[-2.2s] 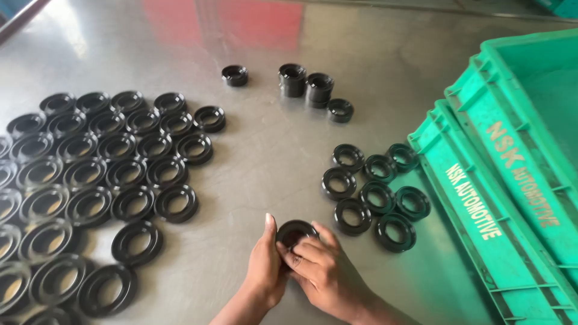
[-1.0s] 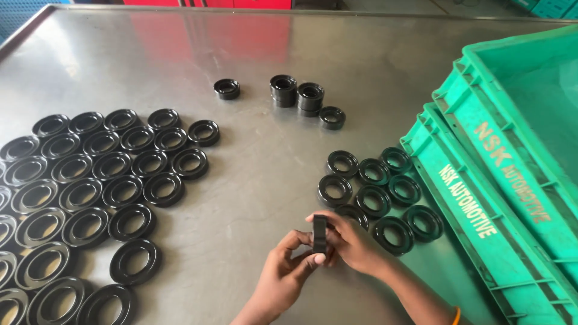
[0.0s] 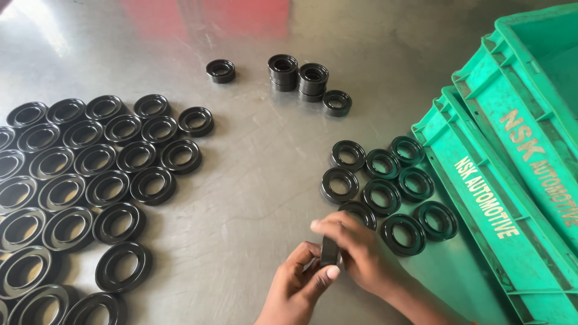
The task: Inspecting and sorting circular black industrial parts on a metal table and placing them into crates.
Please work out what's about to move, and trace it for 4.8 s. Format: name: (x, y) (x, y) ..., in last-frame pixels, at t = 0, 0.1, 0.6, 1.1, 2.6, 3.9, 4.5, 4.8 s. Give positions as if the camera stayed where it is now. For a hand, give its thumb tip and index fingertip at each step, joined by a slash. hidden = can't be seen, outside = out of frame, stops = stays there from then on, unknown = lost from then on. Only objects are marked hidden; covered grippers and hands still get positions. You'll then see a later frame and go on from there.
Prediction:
black ring seal: (330, 250) (322, 247) (295, 255) (310, 232) (413, 144) stops
black ring seal: (181, 156) (181, 156) (181, 156) (181, 156) (342, 236) (309, 249) (414, 175) (419, 175)
black ring seal: (153, 185) (153, 185) (153, 185) (153, 185) (153, 185) (153, 185) (150, 185) (163, 197)
left hand: (335, 274)/(328, 262) (321, 256)/(326, 251) (252, 233)/(304, 229) (284, 214)/(304, 223) (342, 259)/(341, 248) (268, 223)/(317, 222) (180, 210)/(150, 190) (188, 207)/(163, 198)
right hand: (328, 253)/(318, 217) (335, 245)/(316, 223) (317, 272)/(307, 254) (317, 257)/(304, 236) (333, 233)/(323, 204) (313, 269)/(304, 228) (387, 185)/(403, 181) (399, 182)/(410, 179)

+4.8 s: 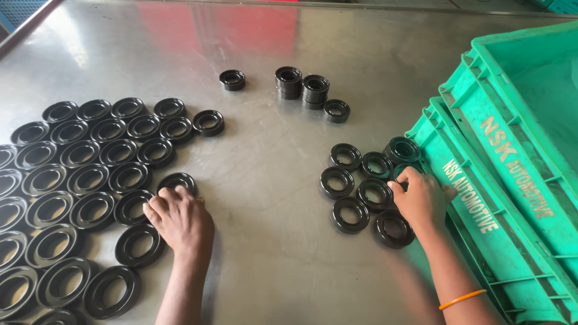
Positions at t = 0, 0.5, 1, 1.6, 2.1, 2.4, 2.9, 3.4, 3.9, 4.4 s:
black ring seal: (177, 188) (322, 215) (329, 224) (322, 226) (294, 229) (295, 229) (379, 166) (379, 158) stops
black ring seal: (209, 122) (209, 122) (209, 122) (209, 122) (209, 122) (209, 122) (213, 121) (291, 186) (331, 212) (325, 218)
left hand: (198, 200)/(175, 190) (319, 229)/(313, 224) (333, 243)/(333, 238) (322, 234)/(326, 235) (258, 210)/(304, 211) (266, 214)/(300, 223) (223, 148)/(217, 123) (281, 194)/(279, 195) (328, 236)/(326, 236) (322, 235)/(325, 233)
right hand: (390, 183)/(401, 181) (328, 215)/(318, 205) (335, 224)/(319, 198) (332, 222)/(314, 202) (312, 251)/(306, 232) (297, 265)/(285, 240) (361, 187)/(359, 177) (345, 195)/(342, 178) (331, 217)/(318, 198) (325, 221)/(314, 200)

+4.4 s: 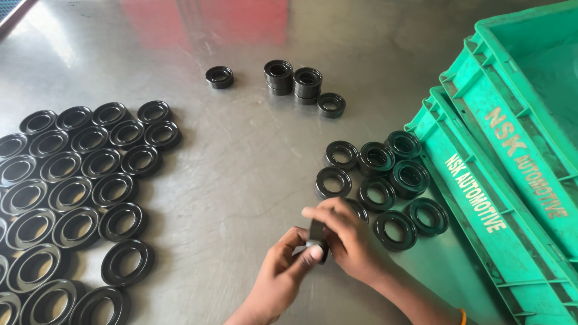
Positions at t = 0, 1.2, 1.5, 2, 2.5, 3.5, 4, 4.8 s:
black ring seal: (317, 237) (338, 155) (344, 152) stops
black ring seal: hidden (119, 221) (175, 203) (305, 231) (315, 225) (284, 239) (341, 211) (386, 186)
black ring seal: (127, 263) (127, 263) (127, 263) (127, 263) (127, 263) (127, 263) (127, 263) (308, 219)
left hand: (317, 246)/(322, 243) (158, 218)/(130, 222) (192, 213)/(183, 209) (313, 244)/(316, 239) (320, 249)/(317, 243) (250, 216)/(293, 217) (221, 217)/(201, 229) (306, 232)/(303, 229)
right hand: (321, 229)/(308, 209) (327, 171)/(325, 159) (336, 171)/(335, 158) (318, 222)/(302, 201) (318, 232)/(306, 203) (291, 255)/(285, 226) (320, 220)/(317, 202) (315, 217)/(306, 202)

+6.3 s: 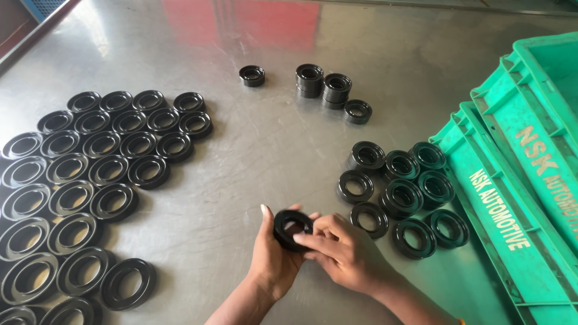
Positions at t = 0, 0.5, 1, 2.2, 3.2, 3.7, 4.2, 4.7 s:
black ring seal: (294, 230) (313, 221) (362, 185) stops
black ring seal: (195, 124) (195, 124) (198, 128) (236, 191) (333, 229) (331, 233) (296, 230) (320, 234)
black ring seal: (173, 146) (173, 146) hidden (226, 228) stops
black ring seal: (189, 103) (189, 103) (190, 105) (205, 160) stops
black ring seal: (163, 121) (163, 121) hidden (193, 194) stops
black ring seal: (148, 172) (148, 172) hidden (181, 231) (184, 226) stops
black ring seal: (148, 101) (148, 101) (149, 101) (169, 169) stops
black ring seal: (128, 122) (128, 122) (130, 123) (154, 202) stops
left hand: (261, 205)/(296, 207) (285, 205)/(303, 217) (198, 105)/(170, 93) (248, 203)/(238, 190) (336, 245)/(336, 238) (334, 242)/(334, 237) (263, 209)/(307, 212) (296, 208)/(302, 227)
right hand: (309, 252)/(301, 230) (311, 249)/(302, 227) (349, 203)/(349, 184) (350, 199)/(349, 182) (333, 222)/(325, 201) (330, 212)/(320, 199) (314, 262)/(307, 239) (317, 264)/(310, 239)

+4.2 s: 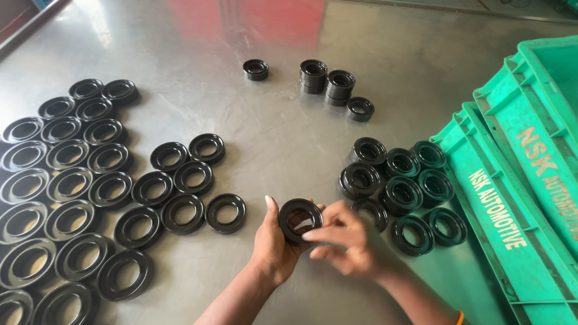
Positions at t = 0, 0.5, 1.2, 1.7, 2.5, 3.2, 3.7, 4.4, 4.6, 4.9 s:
black ring seal: (300, 220) (322, 225) (460, 220) stops
black ring seal: (226, 212) (226, 212) (283, 197) (343, 221) (328, 219) (333, 233) (429, 231) (424, 229) stops
black ring seal: (207, 148) (207, 148) (207, 148) (207, 148) (207, 148) (207, 148) (233, 153) (343, 225) (342, 231) (341, 231)
left hand: (266, 199)/(310, 204) (299, 200)/(303, 220) (288, 208)/(279, 199) (345, 236)/(347, 228) (302, 206)/(327, 213) (311, 203)/(323, 211) (240, 164)/(235, 159) (347, 247)/(344, 240) stops
right hand: (317, 253)/(309, 230) (319, 256)/(313, 230) (443, 217)/(445, 206) (351, 219)/(334, 198) (340, 223)/(329, 212) (330, 261)/(319, 231) (407, 254)/(410, 225) (345, 226)/(336, 201) (350, 225)/(334, 200) (344, 232)/(334, 203)

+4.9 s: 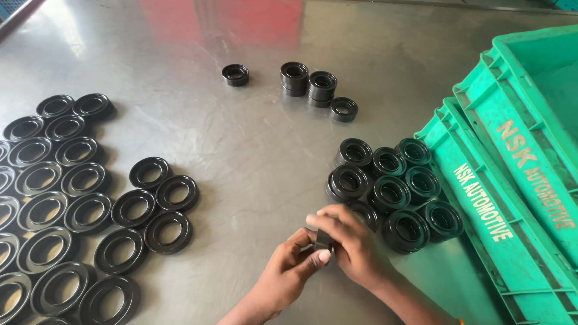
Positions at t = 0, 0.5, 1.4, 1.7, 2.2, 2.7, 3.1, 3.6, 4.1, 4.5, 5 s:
black ring seal: (324, 239) (289, 241) (357, 213) stops
black ring seal: (177, 193) (177, 193) (190, 192) (305, 215) (330, 237) (318, 236) (294, 246) (299, 232) (321, 207) stops
black ring seal: (168, 232) (168, 232) (168, 232) (168, 232) (168, 232) (168, 232) (168, 232) (168, 232) (225, 202) (328, 233) (333, 239)
left hand: (327, 253)/(330, 246) (256, 217)/(301, 219) (205, 207)/(198, 201) (302, 233)/(298, 231) (332, 262)/(332, 254) (297, 226)/(323, 235) (259, 214)/(306, 224) (272, 213)/(261, 225) (238, 213)/(229, 209) (331, 256)/(332, 245) (340, 266)/(336, 251)
right hand: (329, 238)/(316, 210) (311, 264)/(303, 247) (339, 230)/(348, 214) (331, 223)/(328, 202) (334, 243)/(318, 214) (328, 239)/(319, 220) (311, 268)/(306, 243) (298, 255)/(283, 239) (322, 221)/(320, 207) (331, 229)/(321, 203) (330, 241)/(321, 214)

